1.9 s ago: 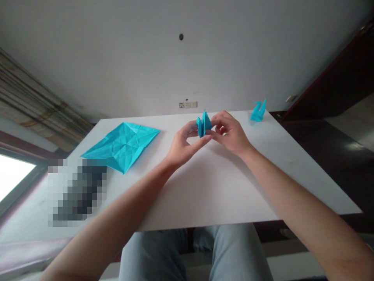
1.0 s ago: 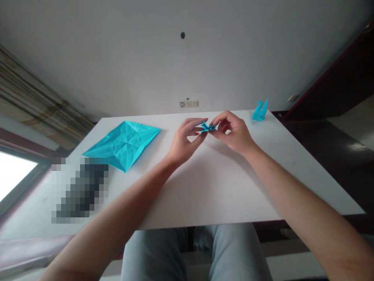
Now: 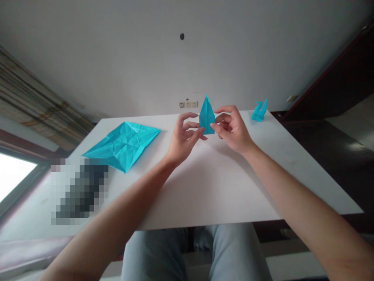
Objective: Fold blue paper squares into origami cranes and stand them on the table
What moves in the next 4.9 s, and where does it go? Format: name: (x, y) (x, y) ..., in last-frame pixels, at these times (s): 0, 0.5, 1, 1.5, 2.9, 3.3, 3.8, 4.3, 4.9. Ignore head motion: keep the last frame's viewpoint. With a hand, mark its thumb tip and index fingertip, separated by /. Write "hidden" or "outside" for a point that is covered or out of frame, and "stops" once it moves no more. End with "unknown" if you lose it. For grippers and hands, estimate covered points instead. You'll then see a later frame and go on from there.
blue origami crane: (207, 118) (208, 120) (206, 123) (205, 120) (200, 126) (202, 127) (204, 121) (205, 122) (206, 131)
left hand: (206, 129)/(196, 119) (201, 124)/(202, 129) (205, 129)/(196, 127) (208, 131)/(202, 130) (203, 126)/(202, 128) (201, 126)/(195, 124) (207, 133)/(200, 124) (206, 131)/(206, 128) (207, 132)/(196, 122)
right hand: (209, 127)/(214, 115) (213, 123)/(210, 128) (211, 128)/(213, 116) (210, 128)/(205, 124) (205, 132)/(210, 121) (202, 137)/(208, 133) (203, 135)/(208, 129) (210, 125)/(207, 127) (204, 133)/(209, 131)

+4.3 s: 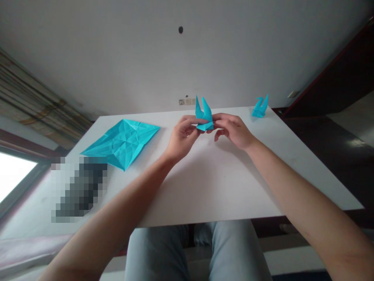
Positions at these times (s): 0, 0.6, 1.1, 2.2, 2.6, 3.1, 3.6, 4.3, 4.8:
blue origami crane: (205, 119) (206, 128) (205, 143) (211, 139) (211, 141) (213, 140) (209, 138) (214, 134) (222, 129)
left hand: (206, 127)/(206, 125) (207, 129)/(196, 119) (205, 124)/(201, 128) (201, 123)/(201, 122) (204, 124)/(201, 123) (206, 129)/(198, 126) (205, 124)/(195, 122) (196, 120)/(192, 122) (195, 121)/(193, 121)
right hand: (210, 121)/(207, 124) (204, 130)/(209, 127) (202, 142)/(211, 139) unknown

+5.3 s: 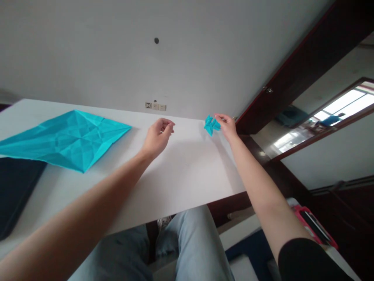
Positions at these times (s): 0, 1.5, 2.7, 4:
creased blue paper square: (76, 140) (79, 133) (176, 130) (177, 129)
left hand: (172, 124)/(173, 126) (115, 154)/(102, 139) (161, 126)/(155, 128) (169, 132)/(167, 129)
right hand: (214, 115)/(212, 117) (209, 141)/(210, 143) (187, 131)/(185, 131) (183, 129)/(182, 128)

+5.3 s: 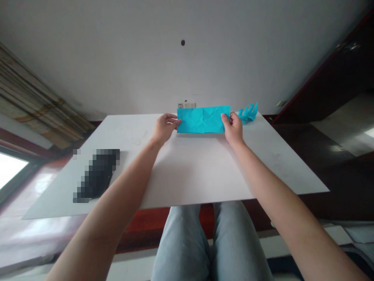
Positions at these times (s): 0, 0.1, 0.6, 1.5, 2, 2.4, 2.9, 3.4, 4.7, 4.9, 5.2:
creased blue paper square: (203, 120) (202, 124) (196, 133) (204, 118) (201, 135) (201, 145) (186, 126) (201, 136) (198, 132) (205, 130) (207, 130)
left hand: (182, 119)/(176, 118) (179, 117)/(174, 115) (190, 128)/(188, 130) (195, 120)/(188, 124) (191, 120)/(190, 124) (200, 132)/(200, 130) (182, 118)/(179, 114) (200, 122)/(192, 131) (188, 115)/(185, 129) (187, 114)/(189, 114) (193, 119)/(193, 118)
right hand: (222, 113)/(227, 123) (219, 115)/(222, 123) (207, 126)/(211, 124) (207, 125)/(209, 125) (210, 125)/(207, 128) (202, 134)/(201, 132) (205, 129)/(204, 127) (199, 132)/(198, 133) (206, 121)/(207, 117) (211, 119)/(209, 119) (212, 118)/(209, 117)

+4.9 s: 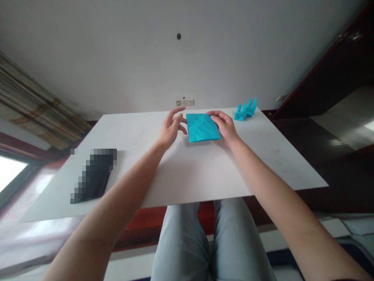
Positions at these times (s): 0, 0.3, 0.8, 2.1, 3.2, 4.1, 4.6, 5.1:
creased blue paper square: (203, 127) (205, 127) (205, 132) (189, 143) (190, 146) (199, 141) (199, 131) (205, 124)
left hand: (184, 111)/(186, 111) (190, 116)/(191, 115) (194, 124)/(191, 122) (181, 133)/(188, 133) (194, 138)/(190, 132) (200, 132)/(193, 134) (191, 121)/(187, 116) (194, 128)/(194, 117)
right hand: (209, 116)/(207, 116) (210, 115)/(207, 114) (208, 116)/(205, 117) (212, 130)/(206, 130) (205, 123)/(208, 128) (216, 109)/(208, 119) (203, 125)/(206, 126) (212, 114)/(209, 116)

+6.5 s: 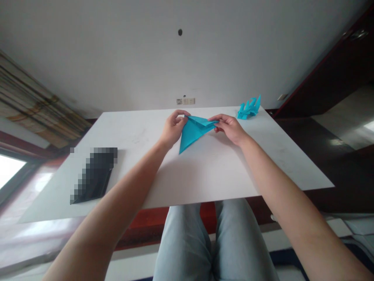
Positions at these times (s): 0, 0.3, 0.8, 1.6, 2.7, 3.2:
creased blue paper square: (195, 130) (194, 132) (199, 144) (189, 124) (196, 128) (205, 130)
left hand: (190, 117)/(189, 117) (190, 118)/(189, 120) (205, 129)/(199, 133) (182, 105)/(177, 113) (187, 111)/(185, 120) (195, 113)/(193, 121)
right hand: (211, 124)/(208, 121) (211, 120)/(209, 123) (202, 135)/(204, 138) (214, 114)/(215, 121) (196, 138)/(200, 136) (203, 124)/(204, 124)

